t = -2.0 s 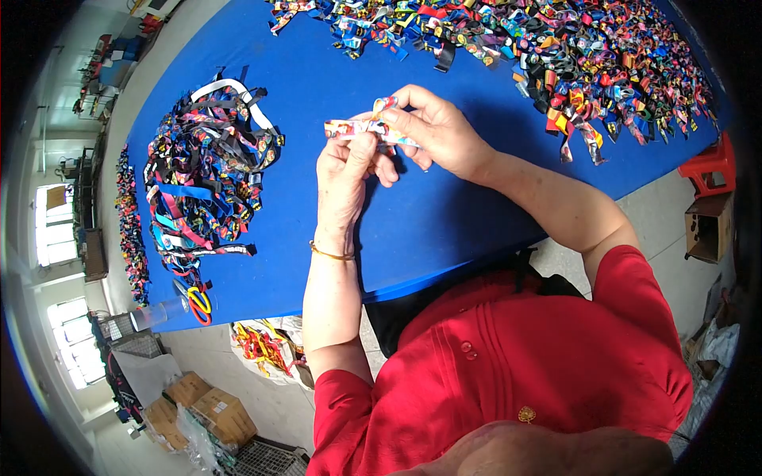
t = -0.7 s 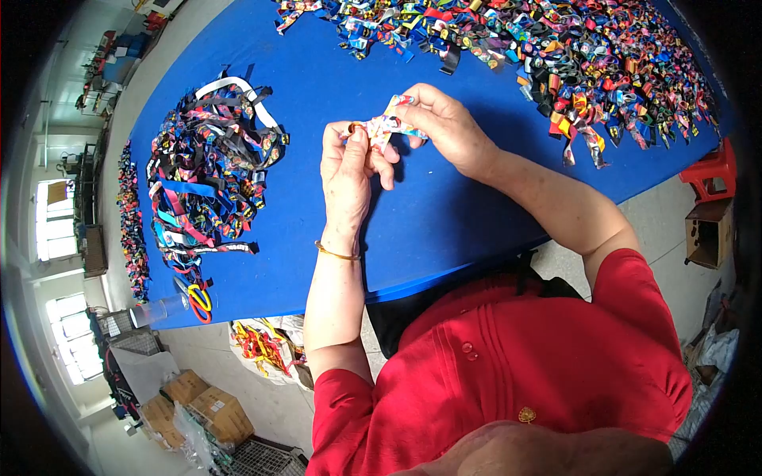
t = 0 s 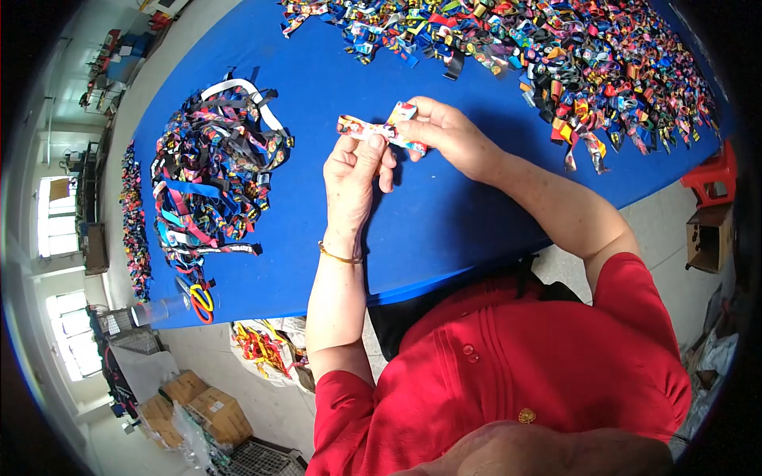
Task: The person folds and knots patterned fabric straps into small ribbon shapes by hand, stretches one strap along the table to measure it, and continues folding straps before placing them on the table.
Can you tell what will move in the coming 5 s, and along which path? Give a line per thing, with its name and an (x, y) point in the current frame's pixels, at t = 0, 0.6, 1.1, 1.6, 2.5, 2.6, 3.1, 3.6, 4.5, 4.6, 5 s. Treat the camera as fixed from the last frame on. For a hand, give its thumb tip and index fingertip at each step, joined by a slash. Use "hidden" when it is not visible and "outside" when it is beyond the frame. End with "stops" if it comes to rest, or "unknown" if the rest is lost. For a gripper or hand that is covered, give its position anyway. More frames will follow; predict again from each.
pink and white patterned ribbon bow: (382, 131) (396, 121) (407, 101) (410, 99) (408, 100) (409, 99) (410, 100) (410, 98) (387, 135) (386, 138) (377, 135)
left hand: (375, 136)/(385, 139) (387, 143)/(393, 144) (383, 144)/(387, 147) (376, 148)/(383, 143) (364, 146)/(367, 135) (365, 146)/(366, 134) (364, 145)/(364, 134) (364, 145)/(364, 134) (387, 143)/(393, 139) (388, 143)/(393, 141) (368, 135)/(377, 136)
right hand: (400, 125)/(390, 125) (405, 123)/(411, 124) (419, 101)/(426, 103) (421, 98)/(424, 102) (421, 97)/(425, 105) (420, 98)/(425, 105) (420, 97)/(423, 100) (420, 97)/(424, 102) (403, 137)/(404, 137) (403, 141)/(405, 141) (401, 142)/(409, 154)

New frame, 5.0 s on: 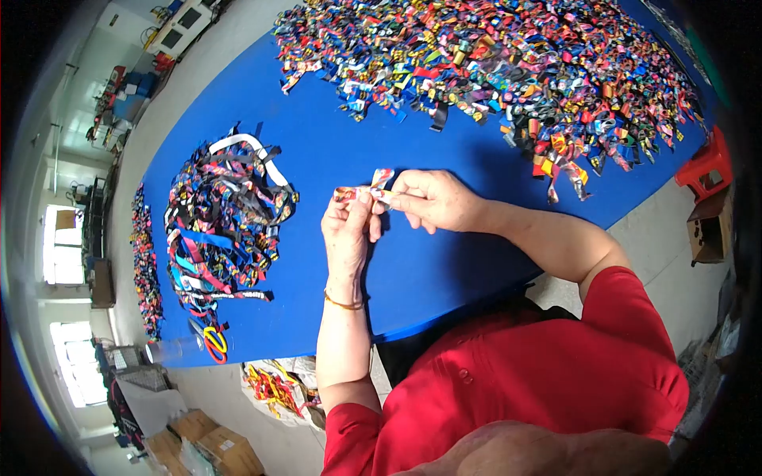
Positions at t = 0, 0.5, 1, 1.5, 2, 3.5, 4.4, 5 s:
pink and white patterned ribbon bow: (371, 193) (370, 192) (391, 185) (401, 169) (443, 120) (453, 106) stops
left hand: (363, 193)/(372, 193) (362, 192)/(371, 194) (385, 202)/(387, 199) (390, 206)/(391, 199) (394, 209)/(395, 200) stops
right hand: (392, 198)/(401, 208) (393, 206)/(399, 210) (399, 177)/(400, 178) (413, 162)/(411, 159) (454, 116)/(457, 111) (475, 101)/(475, 91) (457, 116)/(457, 109) (462, 115)/(457, 106)

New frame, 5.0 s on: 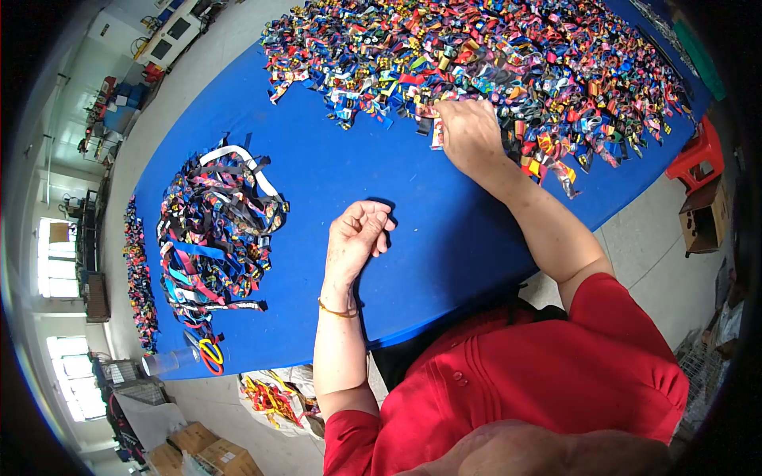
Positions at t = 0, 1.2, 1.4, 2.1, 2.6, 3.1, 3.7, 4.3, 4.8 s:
right hand: (448, 120)/(442, 111) (446, 123)/(437, 111) (446, 121)/(439, 114) (413, 161)/(408, 157) (393, 194)/(372, 194) (392, 214)/(363, 213) (399, 225)/(369, 223) (401, 229)/(367, 226) (417, 254)/(366, 226)

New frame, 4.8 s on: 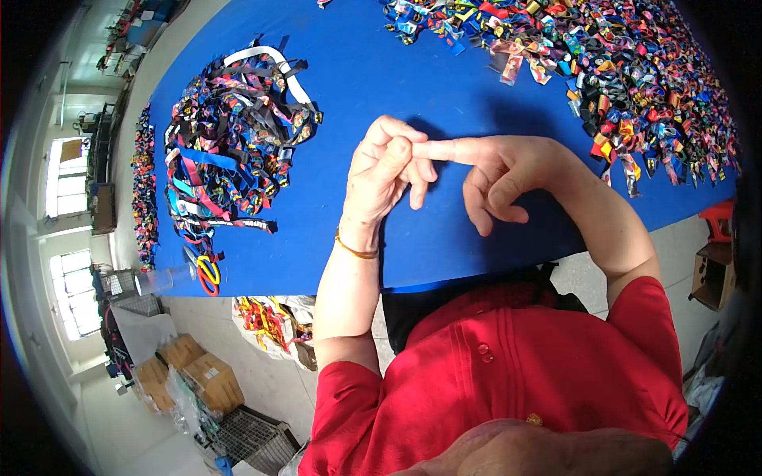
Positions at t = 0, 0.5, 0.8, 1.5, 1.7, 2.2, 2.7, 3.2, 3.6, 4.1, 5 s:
left hand: (395, 138)/(417, 136) (399, 139)/(418, 134) (402, 142)/(417, 134) (393, 133)/(412, 119) (389, 136)/(412, 119) (368, 128)/(404, 121) (394, 117)/(417, 124) (423, 190)/(393, 159) (420, 246)/(383, 216) stops
right hand: (489, 209)/(422, 157) (494, 215)/(421, 156) (489, 214)/(420, 154) (457, 193)/(411, 138) (457, 175)/(414, 155) (448, 155)/(409, 147) (446, 167)/(416, 134) (449, 168)/(419, 138) (449, 171)/(424, 137) (449, 168)/(430, 135) (449, 164)/(436, 135)

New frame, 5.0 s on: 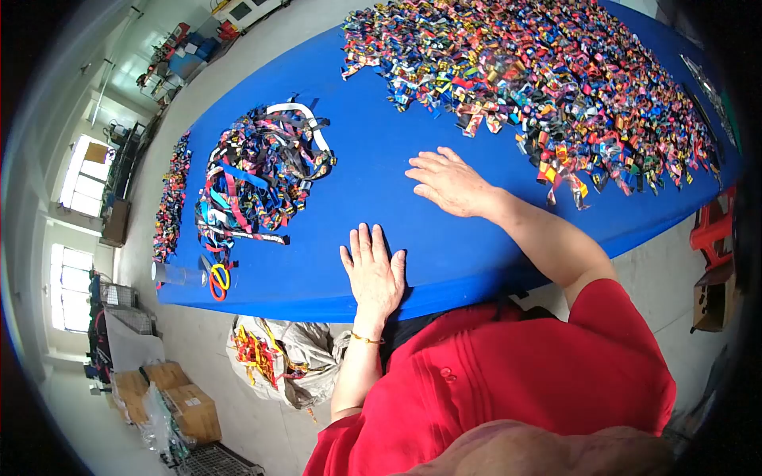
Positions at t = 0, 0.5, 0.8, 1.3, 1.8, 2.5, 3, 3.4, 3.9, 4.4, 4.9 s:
black strap with cartoon faces: hidden hidden hidden hidden hidden hidden (372, 223) (399, 219) (395, 221) (408, 232) (422, 240)
left hand: (400, 251)/(374, 227) (399, 252)/(373, 227) (400, 254)/(374, 227) (399, 251)/(374, 226) (366, 223)/(355, 205) (336, 172)/(331, 170) (366, 235)/(360, 231) (339, 245)/(338, 248) (318, 254)/(317, 261) (309, 251)/(307, 254) (303, 254)/(301, 258)
right hand: (420, 190)/(413, 173) (416, 189)/(407, 171) (375, 209)/(356, 192) (369, 241)/(366, 241) (542, 270)/(518, 267) (402, 210)/(380, 208) (324, 209)/(316, 204) (373, 225)/(380, 223) (425, 193)/(438, 195) (481, 208)/(482, 207) (516, 212)/(520, 211)

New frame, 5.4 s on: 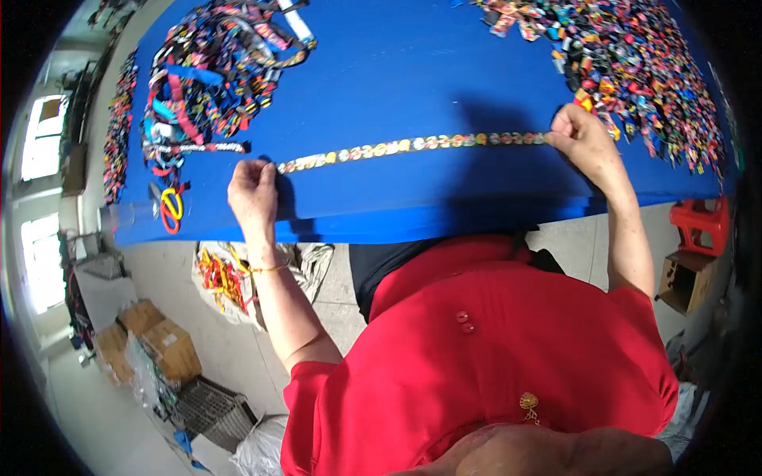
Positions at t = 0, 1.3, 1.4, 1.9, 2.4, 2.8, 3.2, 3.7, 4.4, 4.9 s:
left hand: (269, 166)/(266, 170) (284, 209)/(277, 170) (284, 210)/(277, 170) (288, 200)/(282, 167) (290, 204)/(280, 167) (289, 209)/(296, 159) (287, 208)/(314, 154) (291, 206)/(315, 155) (311, 196)/(309, 156) (312, 203)/(317, 161)
right hand: (552, 138)/(561, 135) (558, 173)/(541, 135) (557, 175)/(540, 135) (550, 185)/(546, 138) (555, 176)/(540, 136) (555, 177)/(539, 136) (546, 172)/(515, 137) (548, 171)/(515, 138) (528, 175)/(513, 138) (528, 173)/(509, 136)

